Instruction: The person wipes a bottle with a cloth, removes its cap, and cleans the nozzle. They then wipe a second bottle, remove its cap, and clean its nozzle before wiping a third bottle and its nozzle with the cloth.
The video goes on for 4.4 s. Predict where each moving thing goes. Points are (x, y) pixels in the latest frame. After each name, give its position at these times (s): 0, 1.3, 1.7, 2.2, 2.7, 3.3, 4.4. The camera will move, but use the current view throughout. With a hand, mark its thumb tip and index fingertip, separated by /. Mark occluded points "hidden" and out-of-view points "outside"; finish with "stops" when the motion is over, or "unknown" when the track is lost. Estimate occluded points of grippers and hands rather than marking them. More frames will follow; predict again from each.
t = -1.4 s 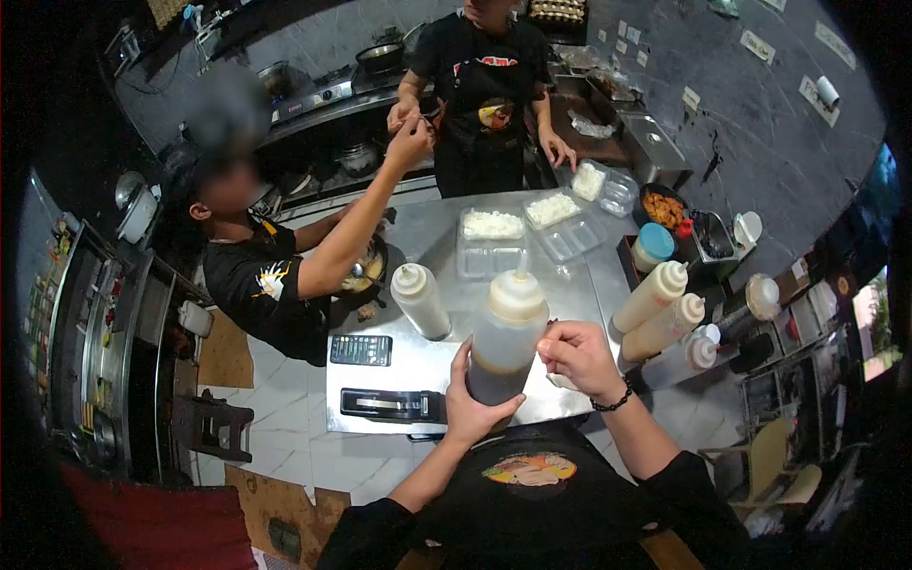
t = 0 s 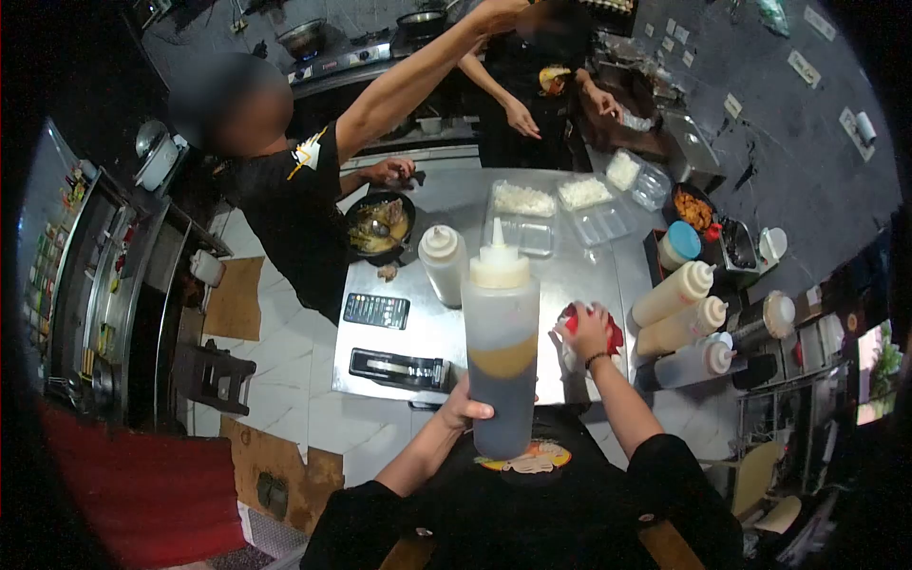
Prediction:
white-capped squeeze bottle of dark sauce and oil: (502, 349) (585, 363) (562, 354) (549, 356) (546, 347) (545, 352) (537, 355)
red and white cloth: (587, 333) (621, 311) (591, 336) (578, 342) (596, 302) (553, 386) (557, 366)
left hand: (487, 414)/(523, 365) (580, 411)/(565, 345) (564, 379)/(551, 331) (548, 377)/(542, 329) (543, 389)/(519, 316) (536, 332)/(548, 323) (568, 352)/(556, 343)
right hand: (564, 326)/(577, 312) (596, 320)/(608, 298) (576, 316)/(580, 326) (558, 326)/(567, 340) (606, 311)/(598, 286) (571, 326)/(537, 323) (537, 327)/(518, 331)

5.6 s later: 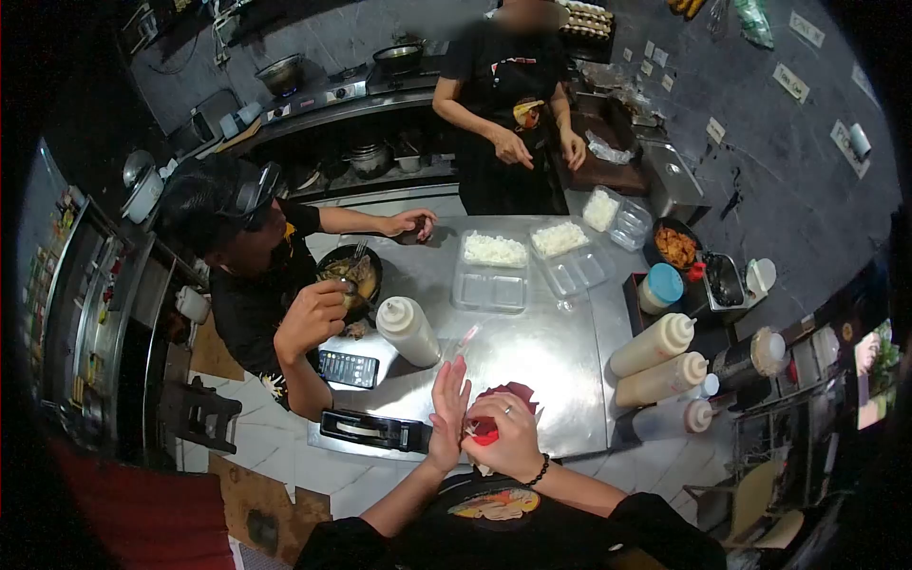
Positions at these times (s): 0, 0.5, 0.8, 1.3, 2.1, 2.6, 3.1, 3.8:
white-capped squeeze bottle of dark sauce and oil: (472, 432) (474, 441) (481, 438) (493, 433) (491, 431) (488, 431) (488, 431) (489, 423)
red and white cloth: (499, 410) (496, 421) (488, 454) (566, 387) (512, 435) (551, 405) (557, 406) (620, 487)
left hand: (428, 415)/(445, 360) (490, 454)/(463, 397) (501, 449)/(491, 409) (494, 468)/(460, 398) (484, 447)/(478, 427) (452, 477)/(448, 455) (489, 479)/(503, 484) (514, 438)/(466, 424)
right hand: (469, 432)/(475, 415) (462, 426)/(479, 421) (457, 428)/(474, 430) (626, 324)/(588, 333) (504, 399)/(496, 410) (557, 396)/(576, 377) (540, 423)/(551, 402) (627, 481)/(627, 477)

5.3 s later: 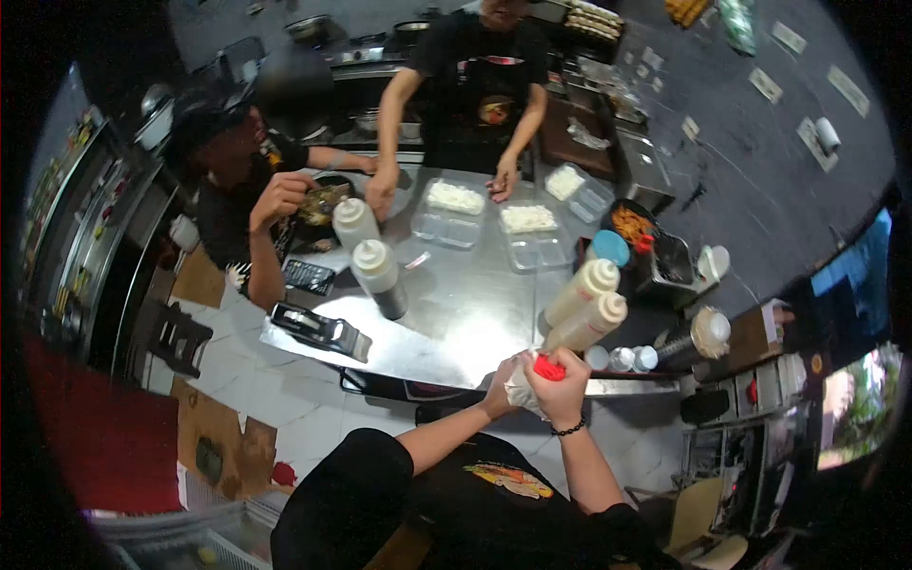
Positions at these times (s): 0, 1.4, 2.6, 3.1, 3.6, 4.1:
red and white cloth: (536, 378) (442, 296) (391, 290) (439, 295) (463, 288) (434, 310)
translucent squeeze bottle of dark red sauce: (519, 388) (434, 313) (457, 329) (434, 326) (451, 321) hidden
left hand: (541, 394)/(538, 358) (449, 343)/(450, 309) (426, 349)/(450, 318) (446, 343)/(446, 323) (449, 342)/(448, 305) (438, 350)/(448, 325)
right hand: (526, 355)/(552, 372) (437, 317)/(439, 276) (397, 298)/(376, 292) (430, 303)/(437, 280) (501, 282)/(466, 264) (431, 311)/(427, 293)

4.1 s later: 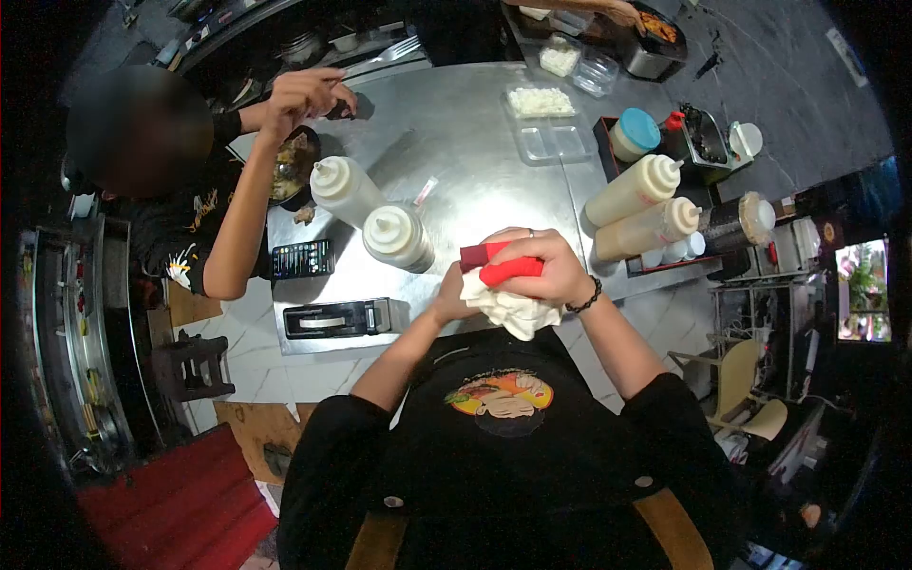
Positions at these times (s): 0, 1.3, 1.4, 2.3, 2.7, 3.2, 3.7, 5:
red and white cloth: (507, 285) (510, 276) (507, 273) (625, 231) (525, 265) (555, 261) (557, 231) (513, 339)
translucent squeeze bottle of dark red sauce: hidden hidden hidden (535, 264) (513, 264) (522, 266) (526, 263) (490, 253)
left hand: (498, 304)/(499, 269) (510, 282)/(498, 256) (512, 288)/(500, 260) (533, 295)/(517, 242) (528, 281)/(508, 242) (508, 300)/(514, 271) (515, 299)/(519, 251) (521, 291)/(469, 239)
right hand: (502, 286)/(491, 266) (503, 276)/(507, 239) (504, 276)/(507, 243) (679, 233)/(645, 193) (509, 263)/(526, 223) (543, 293)/(522, 236) (572, 207)/(559, 205) (499, 365)/(503, 314)

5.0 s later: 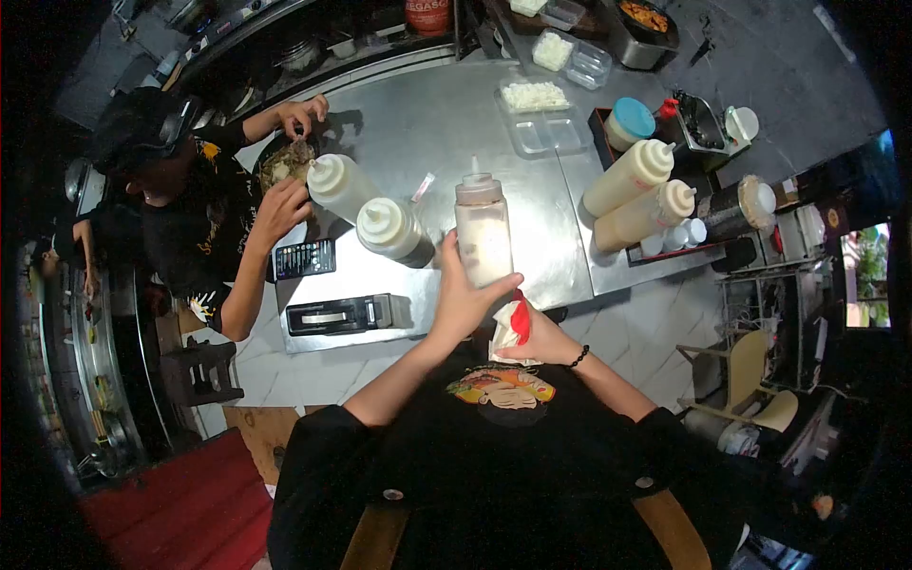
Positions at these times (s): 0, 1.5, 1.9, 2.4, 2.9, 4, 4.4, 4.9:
red and white cloth: (512, 328) (573, 271) (554, 283) stops
translucent squeeze bottle of dark red sauce: (484, 242) (475, 272) (490, 268) (489, 271) (506, 273) (495, 281) (503, 280) (495, 282)
small white label with red lettering: hidden (475, 226) (501, 228) (492, 234) (546, 242) (536, 261) (536, 253) (536, 242)
left hand: (515, 278)/(463, 229) (424, 244)/(497, 241) (442, 241)/(503, 228) (427, 246)/(511, 219) (499, 259)/(503, 230) (516, 293)/(469, 244) (519, 291)/(478, 243) (508, 280)/(472, 241)
right hand: (498, 354)/(501, 304) (567, 271)/(576, 255) (502, 259)/(520, 211) (481, 262)/(518, 212) (524, 260)/(554, 215) (539, 266)/(548, 262) (546, 262)/(553, 256) (528, 267)/(540, 240)

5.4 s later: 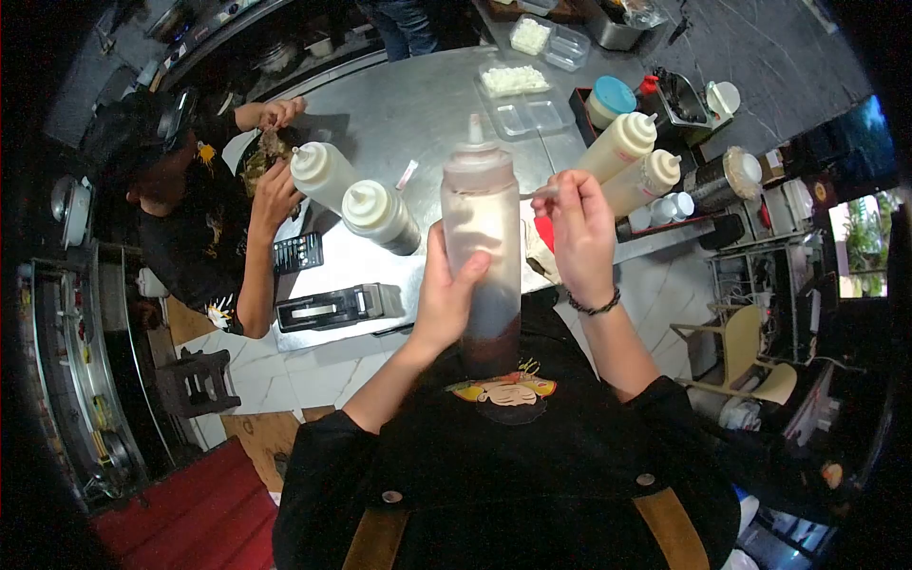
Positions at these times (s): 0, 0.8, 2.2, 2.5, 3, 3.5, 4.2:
red and white cloth: (543, 239) (543, 239) (522, 191) (538, 182) (554, 218) (540, 274) (541, 340)
translucent squeeze bottle of dark red sauce: (483, 254) (444, 263) (510, 287) (518, 274) (509, 273) (505, 271) (508, 246)
small white label with red lettering: (536, 195) hidden (443, 172) stops
left hand: (485, 251)/(465, 215) (384, 264)/(469, 245) (510, 303)/(522, 251) (506, 297)/(541, 261) (481, 302)/(535, 264) (462, 297)/(500, 251) (529, 283)/(492, 199)
right hand: (565, 182)/(552, 185) (444, 161)/(448, 160) (491, 220)/(510, 135) (551, 204)/(500, 184) (560, 222)/(521, 220) (509, 298)/(491, 234) (528, 371)/(520, 313)

